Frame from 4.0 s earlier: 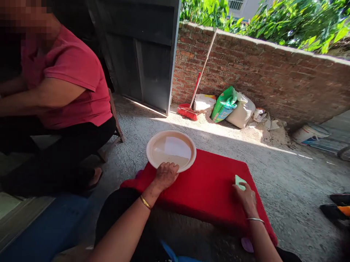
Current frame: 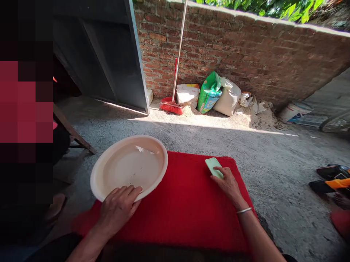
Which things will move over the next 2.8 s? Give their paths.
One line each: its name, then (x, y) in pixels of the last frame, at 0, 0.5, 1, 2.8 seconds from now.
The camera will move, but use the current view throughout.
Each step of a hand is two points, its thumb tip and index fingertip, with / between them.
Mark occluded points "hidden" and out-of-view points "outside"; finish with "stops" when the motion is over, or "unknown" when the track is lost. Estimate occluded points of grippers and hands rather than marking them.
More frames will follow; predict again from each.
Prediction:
light green scrub brush: (215, 168) (201, 160) (215, 158) (242, 210)
right hand: (213, 175)/(213, 168) (195, 165)/(198, 159) (208, 159)/(216, 159) (232, 208)/(236, 206)

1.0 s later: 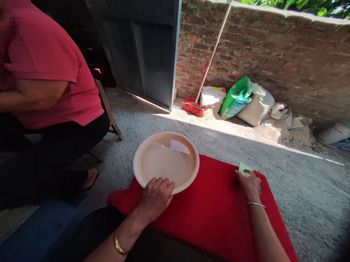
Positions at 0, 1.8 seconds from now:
light green scrub brush: (246, 170) (279, 236)
right hand: (238, 169)/(245, 171) (266, 230)/(270, 230)

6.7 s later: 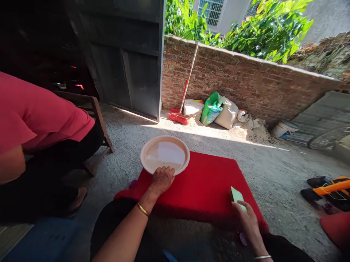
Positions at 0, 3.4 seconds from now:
light green scrub brush: (238, 199) (328, 244)
right hand: (230, 204)/(233, 204) (331, 245)/(333, 246)

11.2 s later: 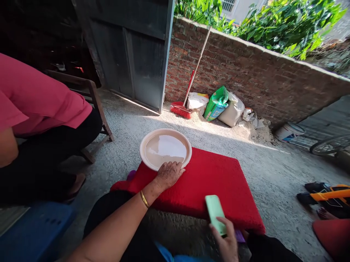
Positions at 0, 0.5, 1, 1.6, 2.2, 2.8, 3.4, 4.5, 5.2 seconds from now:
light green scrub brush: (216, 215) hidden hidden (241, 210) (196, 200) (172, 213) (185, 205) (214, 185) (219, 180)
left hand: (183, 170)/(179, 168) (181, 171)/(179, 167) (178, 171)/(179, 167) (176, 169)/(178, 165) (176, 169)/(177, 166) (175, 170)/(178, 166) (183, 174)/(185, 167) (181, 183)/(185, 175) (185, 172)/(188, 166)

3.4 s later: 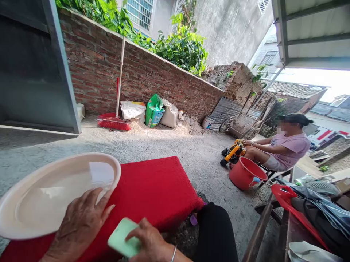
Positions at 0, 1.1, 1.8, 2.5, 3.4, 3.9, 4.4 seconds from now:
light green scrub brush: (126, 239) (158, 192) (162, 184) (162, 172) (168, 160) (172, 156) (146, 162)
left hand: (109, 205)/(114, 193) (121, 213)/(125, 201) (110, 201)/(114, 191) (102, 205)/(105, 200) (97, 209)/(105, 199) stops
right hand: (132, 257)/(130, 234) (156, 208)/(155, 195) (158, 193)/(160, 188) (157, 180)/(161, 177) (165, 166)/(167, 163) (167, 158)/(171, 158) (143, 167)/(146, 164)

